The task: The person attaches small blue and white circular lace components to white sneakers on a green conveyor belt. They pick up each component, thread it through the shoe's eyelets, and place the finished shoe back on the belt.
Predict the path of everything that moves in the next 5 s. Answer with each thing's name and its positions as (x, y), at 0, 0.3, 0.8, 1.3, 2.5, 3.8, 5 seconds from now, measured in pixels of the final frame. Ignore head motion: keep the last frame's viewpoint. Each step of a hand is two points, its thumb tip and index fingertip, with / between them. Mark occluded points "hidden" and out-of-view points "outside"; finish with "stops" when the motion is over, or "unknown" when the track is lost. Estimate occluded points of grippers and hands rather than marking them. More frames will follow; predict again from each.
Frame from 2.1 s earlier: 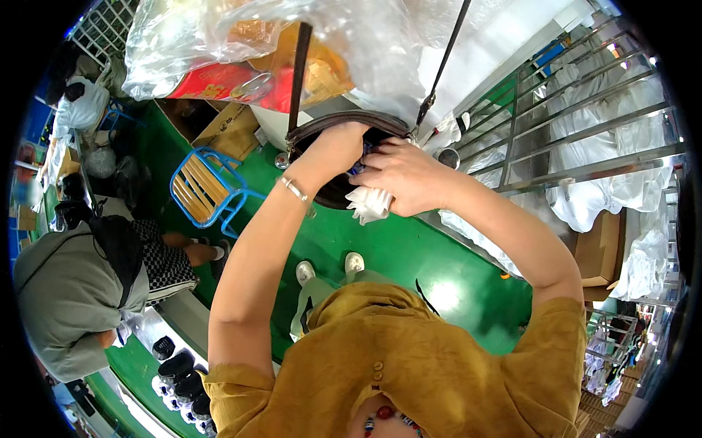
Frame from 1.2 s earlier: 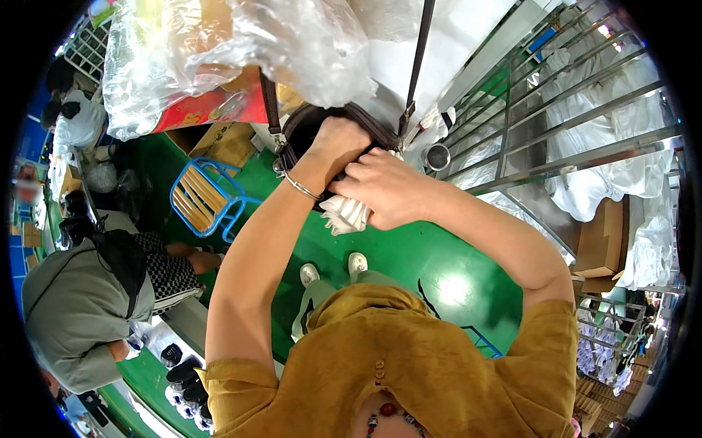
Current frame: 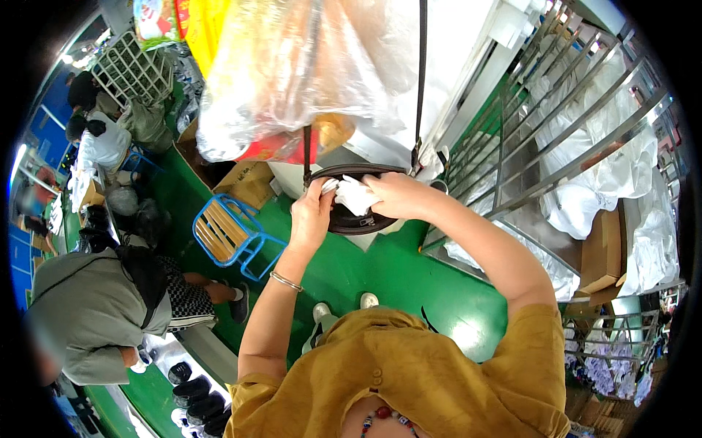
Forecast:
dark brown handbag: (356, 201) (357, 187) (341, 184) (327, 183) stops
bunch of white finger cots: (356, 196) (347, 191) hidden hidden (332, 171) hidden hidden
left hand: (331, 191)/(329, 182) (334, 189)/(330, 189) (317, 175)/(321, 173) (303, 171)/(315, 176) (283, 236)/(278, 227) outside outside
right hand: (379, 203)/(371, 186) (357, 190)/(359, 173) (354, 184)/(344, 169) (325, 183)/(330, 172) (319, 220)/(321, 216) outside outside

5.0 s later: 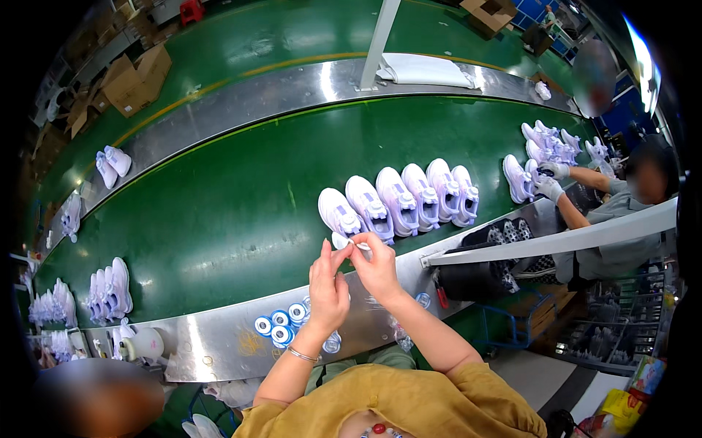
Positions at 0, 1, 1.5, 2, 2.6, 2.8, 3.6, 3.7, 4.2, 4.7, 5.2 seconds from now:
left hand: (338, 274)/(326, 240) (340, 341)/(333, 300) (324, 399)/(331, 352) (346, 349)/(343, 331) (346, 323)/(350, 320) (347, 316)/(348, 312) (344, 320)/(346, 315) (343, 321)/(343, 316) (339, 324)/(350, 313) (339, 321)/(344, 313) (333, 321)/(332, 320)
right hand: (353, 244)/(355, 242) (370, 321)/(372, 318) (358, 380)/(361, 386) (390, 349)/(380, 339) (379, 324)/(368, 316) (368, 325)/(363, 319) (356, 335)/(357, 336) (353, 336)/(354, 337) (352, 343)/(353, 342) (348, 344)/(350, 345) (346, 338)/(345, 335)

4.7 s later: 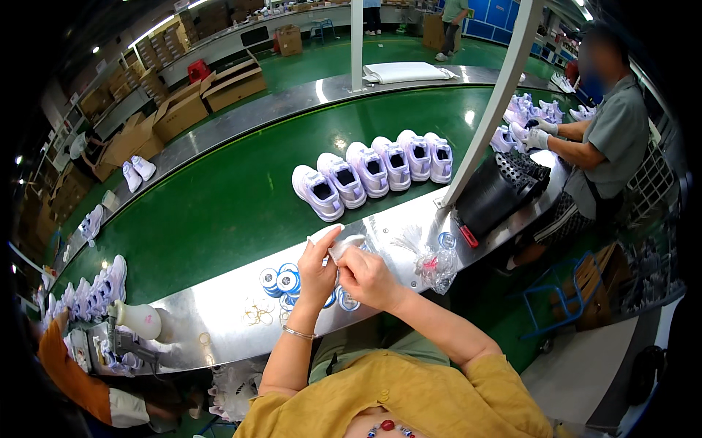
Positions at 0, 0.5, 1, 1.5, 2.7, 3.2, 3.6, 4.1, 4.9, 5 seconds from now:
white and lilac sneaker: (317, 193) (317, 193) (317, 193) (317, 193) (334, 186) (428, 153) stops
white and lilac sneaker: (341, 180) (341, 180) (341, 180) (341, 180) (357, 174) (440, 141) stops
white and lilac sneaker: (367, 170) (367, 170) (367, 170) (367, 170) (382, 162) (454, 131) stops
white and lilac sneaker: (392, 163) (392, 163) (392, 163) (392, 163) (405, 157) (466, 125) (460, 126) stops
white and lilac sneaker: (415, 155) (415, 155) (415, 155) (415, 155) (425, 147) (477, 119) (470, 120) stops
white and lilac sneaker: (439, 158) (439, 158) (439, 158) (439, 158) (448, 158) (500, 135) hidden hidden hidden hidden
left hand: (335, 252)/(337, 233) (328, 253)/(325, 244) (330, 255)/(331, 225) (335, 254)/(332, 227) (336, 196)/(313, 183) (445, 157)/(416, 151) (411, 152)/(416, 144) (347, 243)/(382, 226) (373, 348)/(375, 304) (376, 348)/(377, 303)
right hand: (344, 268)/(345, 264) (341, 259)/(338, 249) (342, 272)/(338, 266) (336, 285)/(329, 277) (361, 245)/(358, 238) (414, 263)/(412, 256) (435, 229)/(431, 223) (396, 232)/(380, 227) (368, 344)/(371, 345) (368, 340)/(370, 341)

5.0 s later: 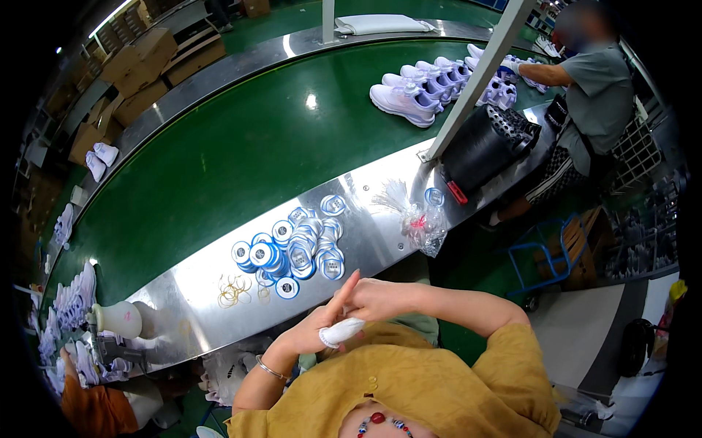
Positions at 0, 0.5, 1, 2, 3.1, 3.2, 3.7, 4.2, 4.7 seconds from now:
clear plastic tag fastener: hidden hidden hidden hidden (405, 171) (406, 172) (438, 162) (384, 220) (355, 240)
left hand: (356, 328)/(354, 275) (357, 250)/(368, 230) (384, 216)/(354, 180) (378, 219)/(390, 194) (415, 221)/(418, 196) (417, 224)/(419, 197) (401, 208)/(392, 180) (386, 230)/(365, 195) (342, 215)/(345, 200)
right hand: (348, 317)/(350, 317) (386, 170)/(390, 169) (392, 199)/(388, 189) (386, 173)/(390, 173) (397, 169)/(398, 170) (397, 170)/(398, 170) (437, 161)/(436, 160) (388, 220)/(383, 226) (356, 250)/(356, 239)

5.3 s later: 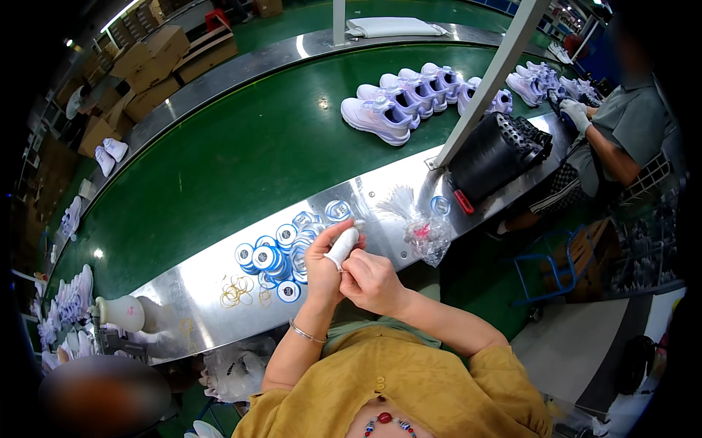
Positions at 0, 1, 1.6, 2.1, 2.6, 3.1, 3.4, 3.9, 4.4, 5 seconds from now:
clear plastic tag fastener: (343, 264) (330, 289) (346, 256) (342, 271) (346, 258) (344, 240) (354, 236) (339, 253) (331, 261) (320, 275)
round silver and blue tag: hidden hidden (333, 273) (336, 273) (344, 267) (341, 247) (349, 244) (336, 261) (322, 264) (315, 283)
left hand: (350, 235)/(351, 219) (340, 273)/(339, 241) (300, 302)/(297, 291) (326, 300)/(328, 283) (331, 281)/(317, 258) (330, 267)/(329, 259) (330, 266)/(324, 249) (337, 270)/(334, 260) (322, 273)/(317, 260) (316, 297)/(314, 279)
right hand: (347, 272)/(350, 271) (336, 294)/(332, 292) (348, 262)/(350, 259) (344, 271)/(351, 264) (347, 259)/(349, 258) (346, 238)/(345, 238) (354, 234)/(353, 237) (342, 251)/(341, 252) (337, 263)/(340, 265) (324, 276)/(323, 272)

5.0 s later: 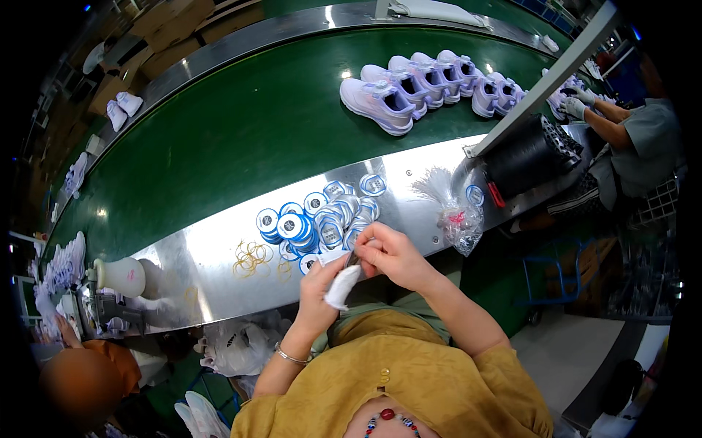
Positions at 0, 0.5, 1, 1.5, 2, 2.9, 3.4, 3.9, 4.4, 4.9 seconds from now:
clear plastic tag fastener: (354, 251) (333, 280) (320, 268) (327, 248) (309, 236) (321, 240) (315, 261) (323, 262) (342, 227) (358, 163)
round silver and blue tag: (350, 260) (327, 286) (321, 260) (327, 246) (325, 246) (321, 246) (320, 257) (319, 268) (339, 232) (356, 169)
round blue and white tag: (291, 226) (291, 226) (291, 226) (292, 230) (286, 241) (296, 251) (304, 258) (316, 268) (337, 232) (351, 171)
left hand: (347, 274)/(347, 255) (329, 285)/(325, 282) (297, 263)/(292, 252) (291, 235)/(275, 227) (285, 243)/(272, 225) (298, 258)/(297, 249) (305, 265)/(302, 244) (313, 273)/(318, 259) (329, 214)/(329, 217) (356, 152)/(352, 150)
right hand: (359, 252)/(358, 248) (339, 285)/(336, 280) (325, 269)/(325, 272) (331, 245)/(331, 251) (312, 237)/(316, 239) (322, 245)/(325, 244) (321, 262)/(332, 270) (328, 266)/(333, 267) (346, 233)/(349, 228) (361, 169)/(357, 168)

